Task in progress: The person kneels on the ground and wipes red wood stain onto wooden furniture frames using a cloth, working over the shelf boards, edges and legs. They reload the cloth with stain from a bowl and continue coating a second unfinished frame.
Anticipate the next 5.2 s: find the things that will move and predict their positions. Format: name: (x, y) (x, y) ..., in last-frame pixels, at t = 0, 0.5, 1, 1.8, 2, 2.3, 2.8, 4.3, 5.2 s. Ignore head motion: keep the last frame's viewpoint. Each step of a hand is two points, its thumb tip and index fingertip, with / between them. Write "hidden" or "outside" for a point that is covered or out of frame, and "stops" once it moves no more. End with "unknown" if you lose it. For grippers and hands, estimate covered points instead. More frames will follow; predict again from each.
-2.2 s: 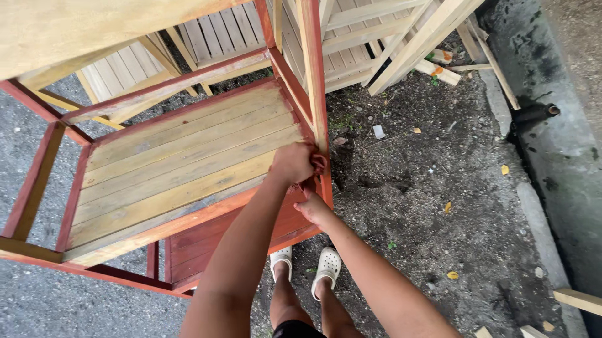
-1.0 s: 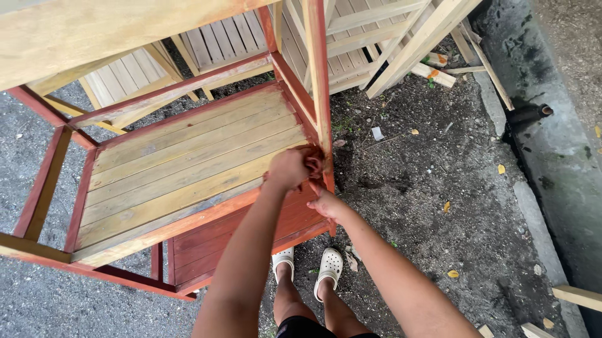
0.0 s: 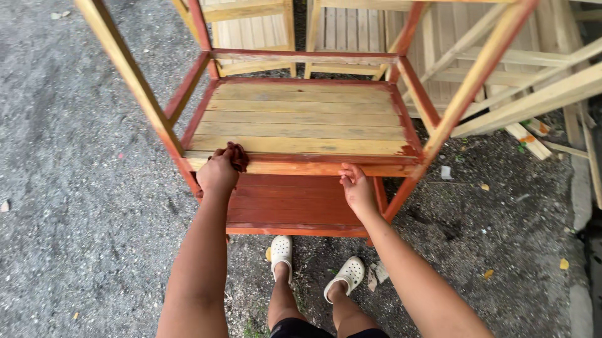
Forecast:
red stain-soaked cloth: (236, 157) (215, 144) (204, 162) (193, 186) (194, 176) (202, 153) (150, 75) (142, 52) (154, 64)
left hand: (233, 163)/(233, 148) (208, 145)/(205, 126) (197, 163)/(194, 160) (188, 191)/(187, 177) (192, 194)/(198, 169) (195, 158)/(197, 147) (153, 76)/(149, 58) (137, 56)/(128, 47) (160, 73)/(140, 51)
right hand: (340, 171)/(340, 159) (255, 174)/(257, 146) (246, 184)/(240, 151) (249, 190)/(241, 153) (250, 190)/(242, 153) (246, 189)/(239, 151) (234, 161)/(236, 141) (208, 110)/(208, 109) (187, 99)/(171, 61)

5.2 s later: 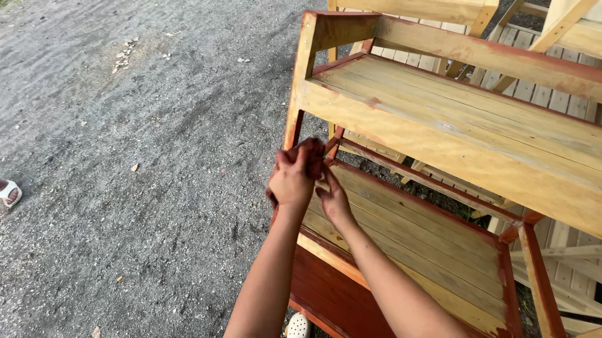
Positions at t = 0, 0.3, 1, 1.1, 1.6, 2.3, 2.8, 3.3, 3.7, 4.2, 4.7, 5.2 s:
red stain-soaked cloth: (309, 158) (314, 132) (290, 200) (293, 193) (298, 178) (288, 220) (308, 225) (290, 232) (325, 211) (319, 218) (294, 211) (311, 186)
left hand: (310, 165)/(306, 147) (308, 143)/(310, 118) (288, 206)/(294, 194) (292, 195)/(296, 184) (296, 188)/(299, 168) (286, 223)/(287, 211) (307, 220)/(305, 214) (286, 231)/(282, 223) (325, 218)/(321, 202) (313, 235)/(309, 207) (267, 220)/(268, 214) (290, 215)/(291, 210)
right hand: (316, 187)/(320, 156) (303, 147)/(311, 112) (294, 223)/(294, 189) (298, 209)/(299, 173) (322, 209)/(324, 178) (328, 230)/(333, 201) (338, 245)/(340, 220) (354, 248)/(355, 229) (343, 238)/(346, 219) (327, 210)/(326, 201) (297, 199)/(301, 195) (315, 175)/(314, 179)

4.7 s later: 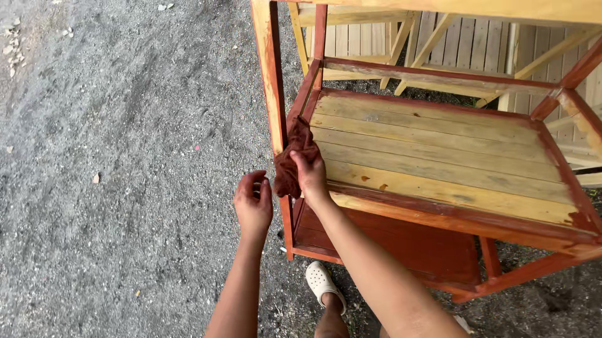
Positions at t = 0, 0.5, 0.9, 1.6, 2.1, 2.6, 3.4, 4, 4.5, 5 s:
red stain-soaked cloth: (293, 160) (301, 124) (313, 98) (318, 95) (337, 68) (322, 89) (345, 80) (326, 85) (327, 101) (313, 99)
left hand: (264, 181)/(263, 175) (290, 166)/(291, 160) (306, 177)/(307, 170) (337, 158)/(333, 152) (338, 155)/(332, 152) (336, 152)/(330, 151) (333, 149)/(328, 150) stops
right hand: (291, 145)/(294, 138) (301, 109)/(301, 115) (316, 83)/(314, 80) (327, 71)/(323, 71) (347, 51)/(338, 51) (327, 68)/(321, 70) (352, 65)/(349, 65) (319, 78)/(317, 50) (317, 82)/(317, 73) (316, 79)/(309, 78)

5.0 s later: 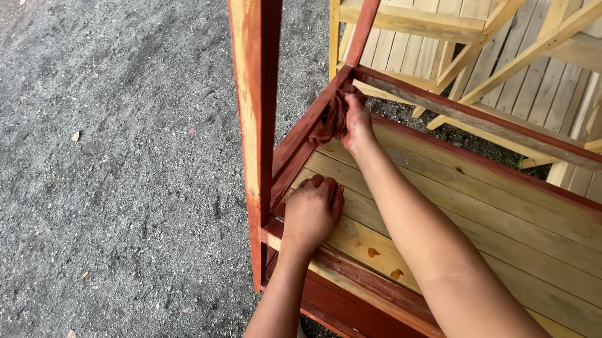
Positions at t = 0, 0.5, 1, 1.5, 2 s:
red stain-soaked cloth: (333, 115) (311, 162) (281, 186) (320, 134) (342, 104)
left hand: (340, 189)/(330, 192) (351, 222)/(345, 219) (403, 230)/(391, 197) (389, 272)/(392, 223) (403, 248)/(396, 208)
right hand: (344, 91)/(336, 87) (310, 131)/(307, 142) (296, 154)/(302, 175) (337, 97)/(333, 112) (357, 64)/(355, 74)

